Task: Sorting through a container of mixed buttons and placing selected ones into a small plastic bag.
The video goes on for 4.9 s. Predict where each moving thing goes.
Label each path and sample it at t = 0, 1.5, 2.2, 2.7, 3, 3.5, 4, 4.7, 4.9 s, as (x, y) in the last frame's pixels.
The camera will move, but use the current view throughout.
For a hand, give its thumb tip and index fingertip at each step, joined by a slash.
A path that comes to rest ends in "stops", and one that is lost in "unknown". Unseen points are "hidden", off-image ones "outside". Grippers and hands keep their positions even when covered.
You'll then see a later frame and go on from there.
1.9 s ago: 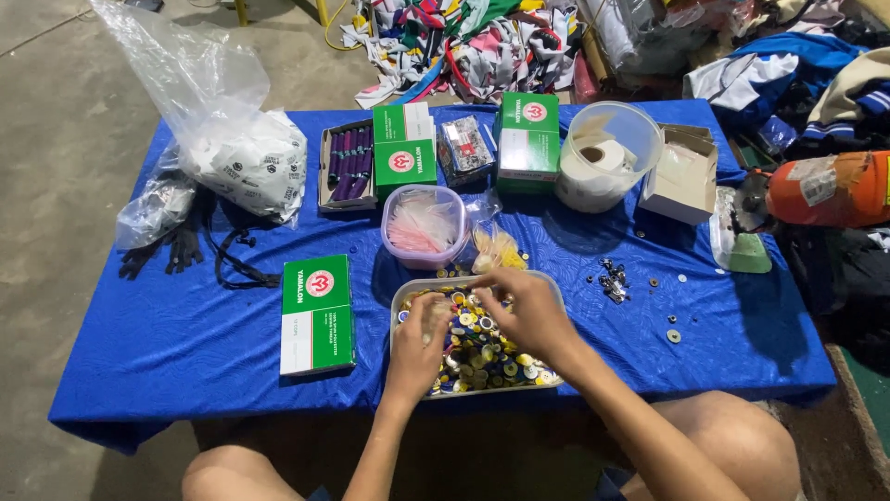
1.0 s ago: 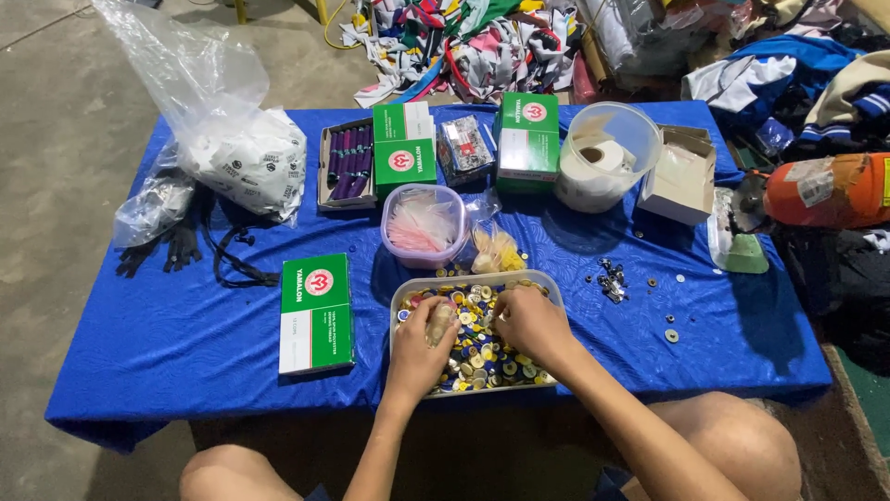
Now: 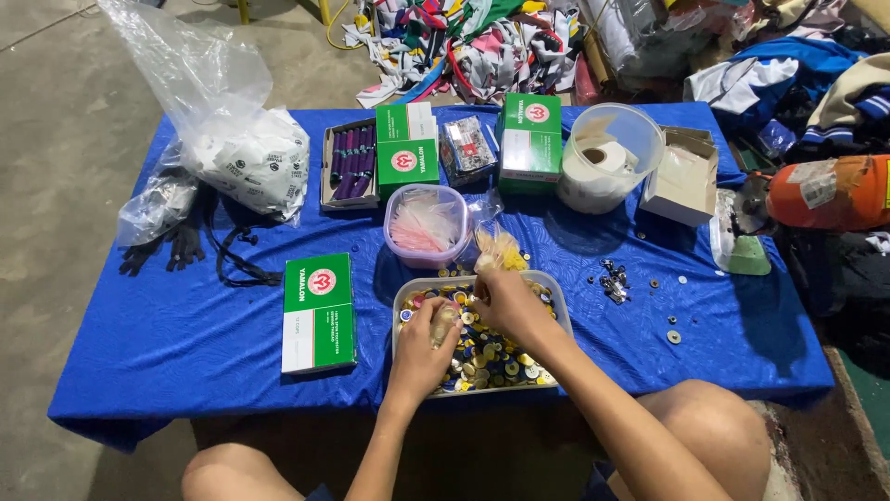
small clear plastic bag of cream buttons: (444, 323) (431, 326) (429, 333) (438, 327) (441, 332) (439, 329) (454, 317) (436, 322) (434, 324)
left hand: (462, 323)/(452, 302) (452, 315)/(454, 311) (452, 317)/(456, 315) (465, 323)/(460, 307) (456, 339)/(458, 319) (454, 340)/(451, 312) (459, 340)/(452, 305) (464, 318)/(448, 316) (466, 318)/(450, 313)
right hand: (477, 303)/(479, 299) (472, 307)/(464, 282) (479, 303)/(471, 286) (474, 307)/(463, 297) (458, 323)/(446, 310) (433, 347)/(429, 335) (464, 315)/(456, 308) (480, 303)/(483, 297) (480, 305)/(486, 297)

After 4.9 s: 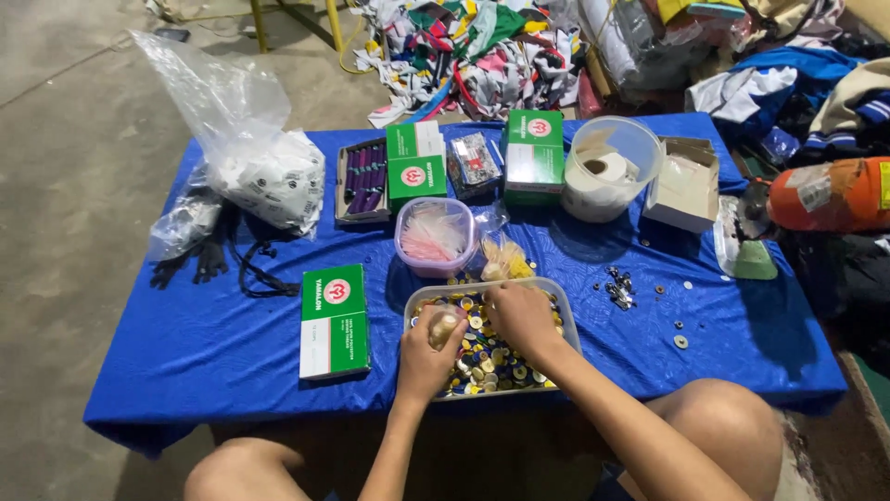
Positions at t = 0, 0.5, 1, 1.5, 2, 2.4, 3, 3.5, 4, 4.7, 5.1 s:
small clear plastic bag of cream buttons: (442, 327) (440, 330) (492, 287) (497, 305) (502, 325) (477, 335) (493, 332) (545, 266) (531, 261) (524, 267) (524, 267)
left hand: (472, 321)/(457, 317) (462, 316)/(461, 318) (486, 287)/(493, 294) (517, 316)/(499, 297) (519, 355)/(523, 331) (494, 350)/(499, 318) (506, 357)/(500, 313) (474, 312)/(465, 311) (474, 316)/(466, 313) (474, 313)/(467, 309) (452, 255)/(446, 229)
right hand: (487, 311)/(493, 304) (501, 302)/(500, 296) (519, 296)/(517, 287) (527, 298)/(528, 283) (512, 324)/(509, 319) (478, 339)/(475, 330) (494, 330)/(493, 323) (547, 251)/(550, 248) (521, 268)/(522, 246) (533, 268)/(532, 267) (518, 342)/(536, 361)

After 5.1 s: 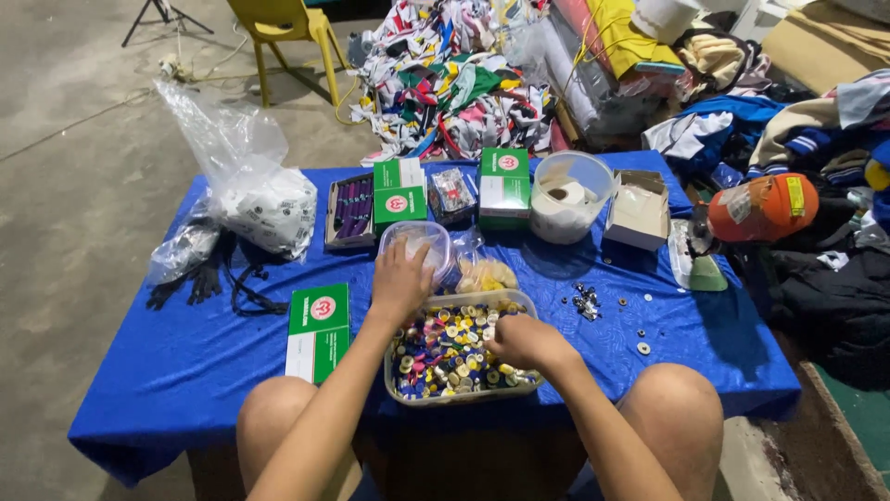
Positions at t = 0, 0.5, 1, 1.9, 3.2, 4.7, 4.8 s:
small clear plastic zip bag: hidden (426, 255) (444, 299) (436, 307) (467, 298) (442, 329) (441, 329)
left hand: (432, 270)/(427, 247) (444, 244)/(430, 240) (444, 300)/(437, 275) (424, 273)/(437, 280) (447, 305)/(455, 310) (454, 346)/(456, 301) (453, 349)/(456, 314)
right hand: (492, 342)/(509, 360) (474, 335)/(488, 336) (452, 304)/(461, 302) (439, 329)/(445, 327) (483, 293)/(489, 293) (467, 373)/(479, 365) (468, 370)/(478, 365)

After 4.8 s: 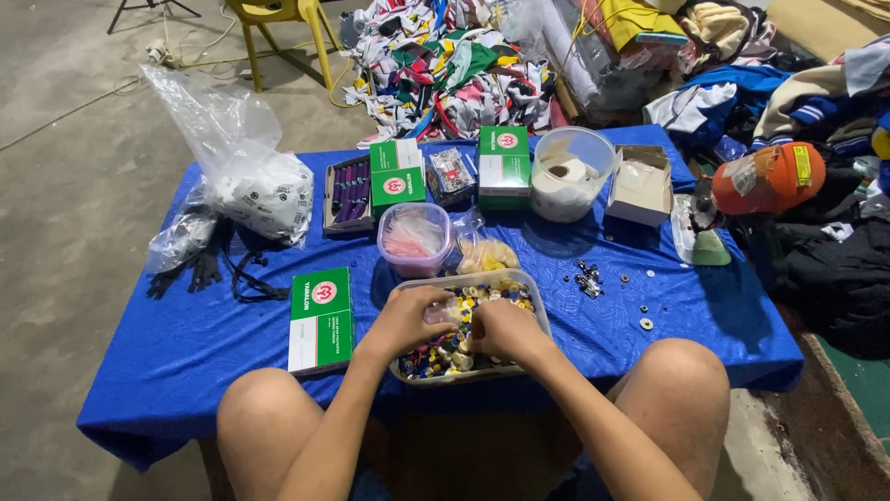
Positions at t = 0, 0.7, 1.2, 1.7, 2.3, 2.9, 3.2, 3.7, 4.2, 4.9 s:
left hand: (453, 328)/(455, 294) (459, 327)/(455, 296) (464, 317)/(459, 288) (457, 312)/(447, 298) (455, 319)/(445, 298) (448, 318)/(438, 297) (444, 315)/(433, 296) (445, 314)/(433, 296) (446, 313)/(433, 295) (462, 316)/(458, 287)
right hand: (469, 349)/(479, 344) (475, 304)/(471, 302) (475, 289)/(471, 284) (475, 327)/(474, 325) (478, 327)/(477, 325) (453, 354)/(448, 347) (450, 363)/(453, 348) (449, 357)/(457, 345) (464, 321)/(455, 315) (463, 294)/(457, 289)

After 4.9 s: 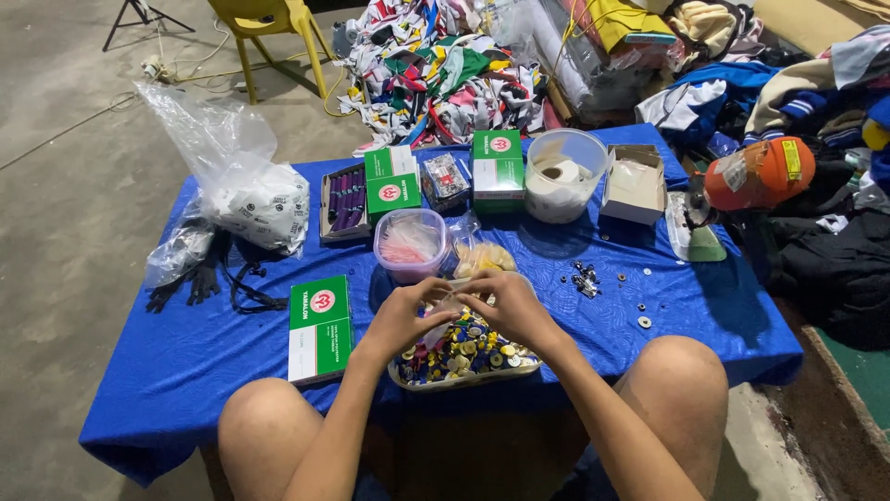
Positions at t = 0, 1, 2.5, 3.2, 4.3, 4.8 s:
small clear plastic zip bag: (445, 302) (418, 292) (423, 313) (425, 318) (431, 304) (430, 296)
left hand: (458, 318)/(453, 290) (437, 300)/(421, 285) (425, 323)/(428, 308) (423, 327)/(433, 310) (444, 311)/(444, 301) (446, 297)/(445, 290)
right hand: (458, 297)/(452, 292) (464, 318)/(460, 311) (457, 311)/(445, 299) (444, 341)/(444, 336) (454, 308)/(457, 306) (455, 296)/(455, 288)

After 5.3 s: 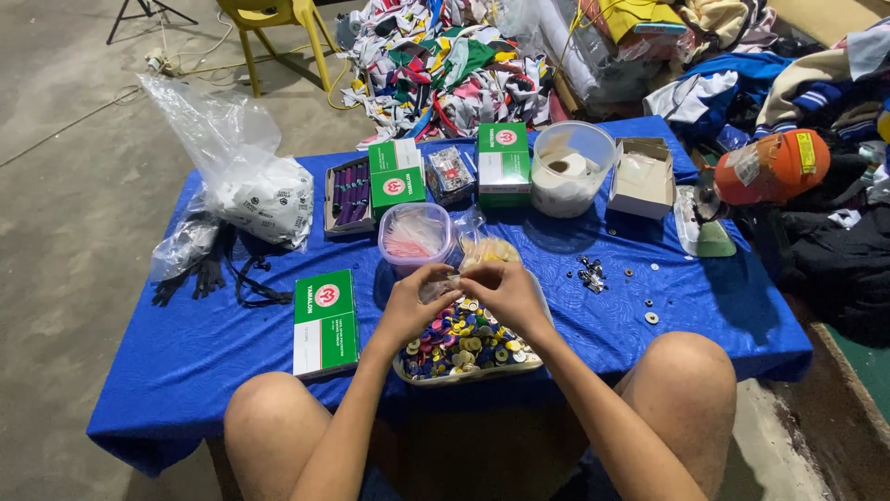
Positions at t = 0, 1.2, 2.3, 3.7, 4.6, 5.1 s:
left hand: (462, 297)/(457, 270) (466, 300)/(466, 284) (459, 312)/(447, 282) (452, 300)/(449, 289) (460, 306)/(455, 299) (459, 305)/(452, 297)
right hand: (456, 284)/(458, 275) (463, 272)/(467, 274) (493, 307)/(497, 307) (513, 317)/(520, 312) (475, 309)/(472, 294) (522, 330)/(511, 324)

